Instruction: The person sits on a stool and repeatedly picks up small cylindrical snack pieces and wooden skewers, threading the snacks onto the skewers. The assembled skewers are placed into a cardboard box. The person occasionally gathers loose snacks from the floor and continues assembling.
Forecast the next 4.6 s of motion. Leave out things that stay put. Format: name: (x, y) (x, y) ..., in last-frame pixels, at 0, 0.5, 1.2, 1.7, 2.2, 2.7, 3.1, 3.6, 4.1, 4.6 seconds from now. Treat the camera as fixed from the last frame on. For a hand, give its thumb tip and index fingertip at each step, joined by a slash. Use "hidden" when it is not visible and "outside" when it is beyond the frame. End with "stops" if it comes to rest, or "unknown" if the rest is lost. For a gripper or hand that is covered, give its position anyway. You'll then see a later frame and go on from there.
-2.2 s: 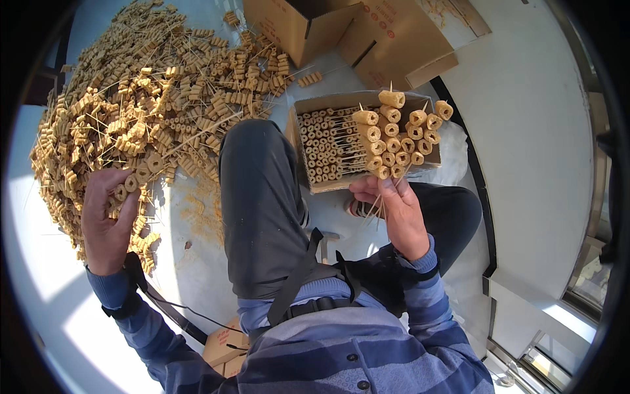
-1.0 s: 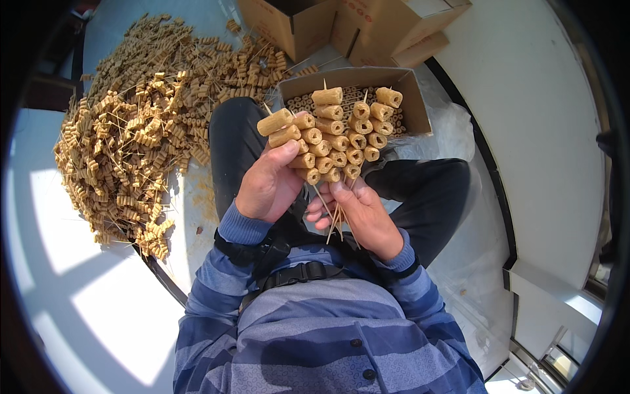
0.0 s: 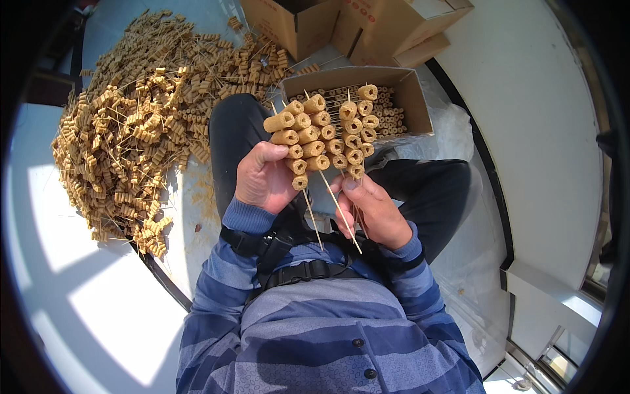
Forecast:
first bunch of snack skewers: (323, 140) (317, 145) (320, 148) (318, 148) (317, 146) (305, 143) (309, 146) (313, 140) (347, 129) (355, 127)
left hand: (278, 147)/(308, 118) (280, 152)/(314, 120) (284, 158)/(318, 131) (287, 157)/(322, 133) (289, 157)/(318, 130) (271, 149)/(305, 118) (275, 148)/(311, 121) (290, 134)/(320, 114) (347, 135)/(352, 124) (355, 145)/(354, 125)
right hand: (349, 177)/(332, 189) (342, 184)/(327, 200) (348, 174)/(330, 192) (338, 180)/(330, 203) (338, 176)/(331, 193) (346, 181)/(327, 197) (345, 185)/(323, 204) (346, 184)/(325, 196) (338, 171)/(371, 125) (351, 168)/(379, 129)

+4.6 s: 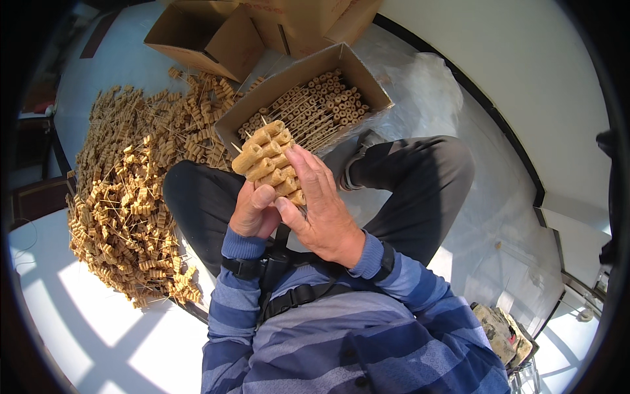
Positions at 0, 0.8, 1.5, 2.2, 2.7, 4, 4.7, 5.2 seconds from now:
first bunch of snack skewers: (270, 161) (311, 87) (328, 86) (328, 91) (331, 92) (320, 92) (323, 88) (318, 91)
left hand: (266, 187)/(282, 148) (324, 106)/(293, 73) (333, 101)/(321, 67) (335, 105)/(319, 70) (337, 97)/(324, 69) (326, 110)/(328, 103) (312, 88)/(305, 82) (312, 88)/(306, 85)
right hand: (281, 205)/(293, 150) (304, 182)/(323, 142) (300, 207)/(307, 169) (295, 215)/(298, 185) (298, 215)/(300, 190) (357, 94)/(357, 89) (338, 115)/(332, 105) (331, 83)/(329, 71)

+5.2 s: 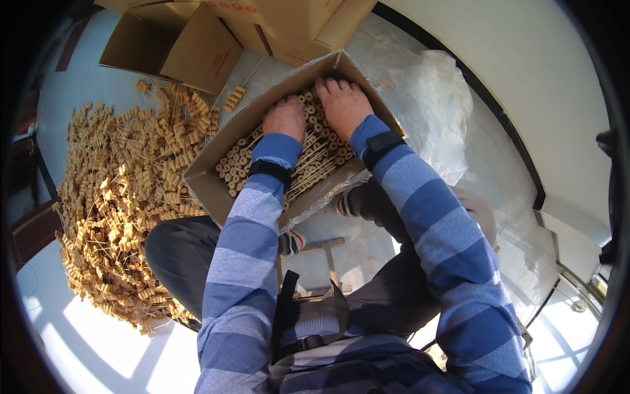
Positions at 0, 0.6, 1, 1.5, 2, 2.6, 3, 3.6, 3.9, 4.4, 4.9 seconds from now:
cardboard box of packed skewers: (292, 141) (292, 141) (292, 143) (287, 144) (268, 146) (266, 138) (263, 133) (290, 111) (302, 102) (295, 117) (292, 129)
left hand: (302, 106)/(294, 101) (298, 123)/(300, 103) (305, 120)/(301, 117) (306, 117)/(299, 119) (273, 137)/(261, 125) (185, 287)/(177, 281) (263, 291)/(256, 278) (285, 301)/(283, 290) (245, 274)/(248, 268) (211, 240)/(216, 236) (191, 187)/(202, 195)
right hand: (326, 100)/(322, 84) (338, 99)/(339, 91) (386, 115)/(398, 109) (383, 131)/(390, 130) (364, 184)/(367, 165) (347, 175)/(353, 168) (338, 164)/(346, 154) (375, 165)/(376, 150) (379, 161)/(384, 141) (376, 153)/(390, 151) (383, 166)/(395, 166)

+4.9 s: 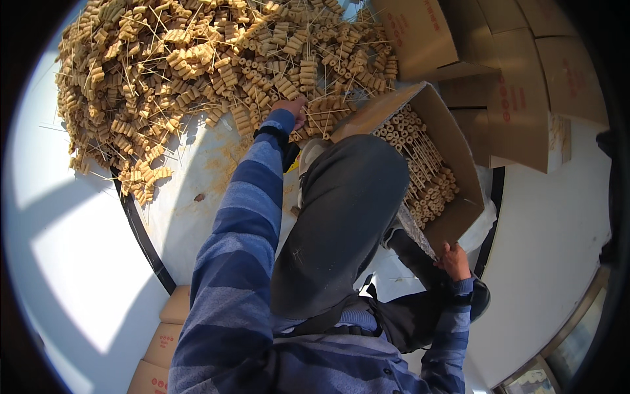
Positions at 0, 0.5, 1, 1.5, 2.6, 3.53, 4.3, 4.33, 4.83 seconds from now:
second bunch of snack skewers: (283, 87) (305, 73) (307, 76) (304, 71) (307, 65) (308, 90) (246, 75) (249, 73) (436, 228)
cardboard box of packed skewers: (418, 165) (413, 170) (407, 169) (406, 168) (406, 167) (409, 166) (415, 153) stops
left hand: (303, 99)/(300, 115) (318, 88)/(304, 98) (356, 97)/(337, 108) (324, 100)/(323, 96) (313, 104)/(312, 109) (319, 114)/(324, 127) (279, 130)/(290, 147) (282, 138)/(293, 158) (401, 311)/(390, 325)
right hand: (443, 243)/(444, 247) (441, 248)/(441, 250) (437, 245)/(442, 252) (439, 244)/(442, 250) (438, 240)/(443, 246) (438, 238)/(443, 243) (468, 235)/(473, 230) (474, 239)/(474, 230) (400, 280)/(377, 279)

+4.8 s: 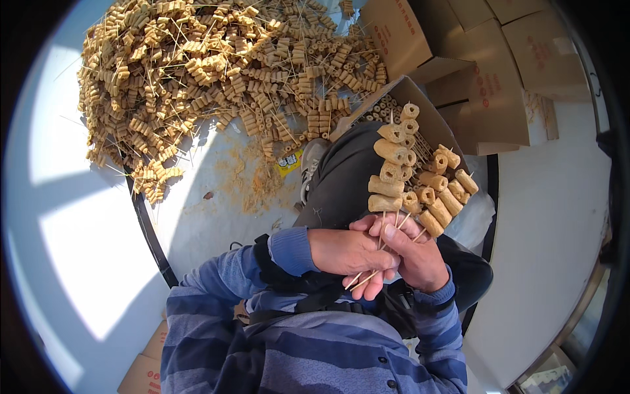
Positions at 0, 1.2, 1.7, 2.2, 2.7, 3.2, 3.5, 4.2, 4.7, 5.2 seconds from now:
second bunch of snack skewers: (415, 175) (436, 168) (461, 189) (486, 236) (461, 240) (447, 243) (439, 245) (437, 237) (424, 232) (416, 231)
left hand: (396, 260)/(388, 283) (258, 88)/(255, 88) (402, 274)/(429, 269) (427, 254)/(427, 214) (433, 230)/(436, 203) (429, 252)/(439, 204) (426, 252)/(437, 204) (402, 222)/(424, 205) (391, 212)/(419, 186) (401, 231)/(421, 189)
right hand: (389, 222)/(369, 225) (429, 200)/(415, 209) (441, 220)/(427, 221) (459, 268)/(444, 272) (438, 274)/(414, 280) (425, 276)/(404, 286) (417, 278)/(394, 280) (425, 274)/(395, 264) (412, 278)/(383, 273) (411, 271)/(384, 264)

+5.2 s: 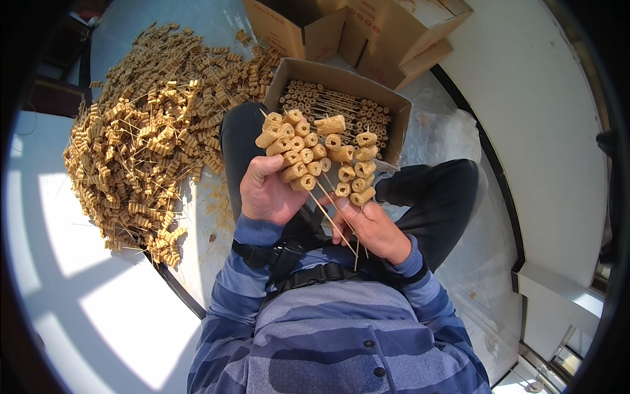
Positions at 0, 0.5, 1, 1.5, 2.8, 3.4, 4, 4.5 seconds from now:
second bunch of snack skewers: (315, 156) (319, 151) (317, 157) (321, 164) (304, 149) (314, 153) (308, 150) (323, 49)
left hand: (272, 156)/(301, 122) (283, 161)/(319, 125) (282, 161)/(327, 128) (298, 174)/(329, 124) (283, 163)/(321, 114) (288, 166)/(324, 123) (291, 153)/(324, 118) (329, 68)/(340, 32)
right hand: (343, 195)/(323, 204) (349, 182)/(335, 191) (341, 190)/(328, 221) (390, 141)/(369, 153) (364, 146)/(369, 139) (347, 182)/(348, 178) (334, 192)/(341, 174) (358, 185)/(364, 155)

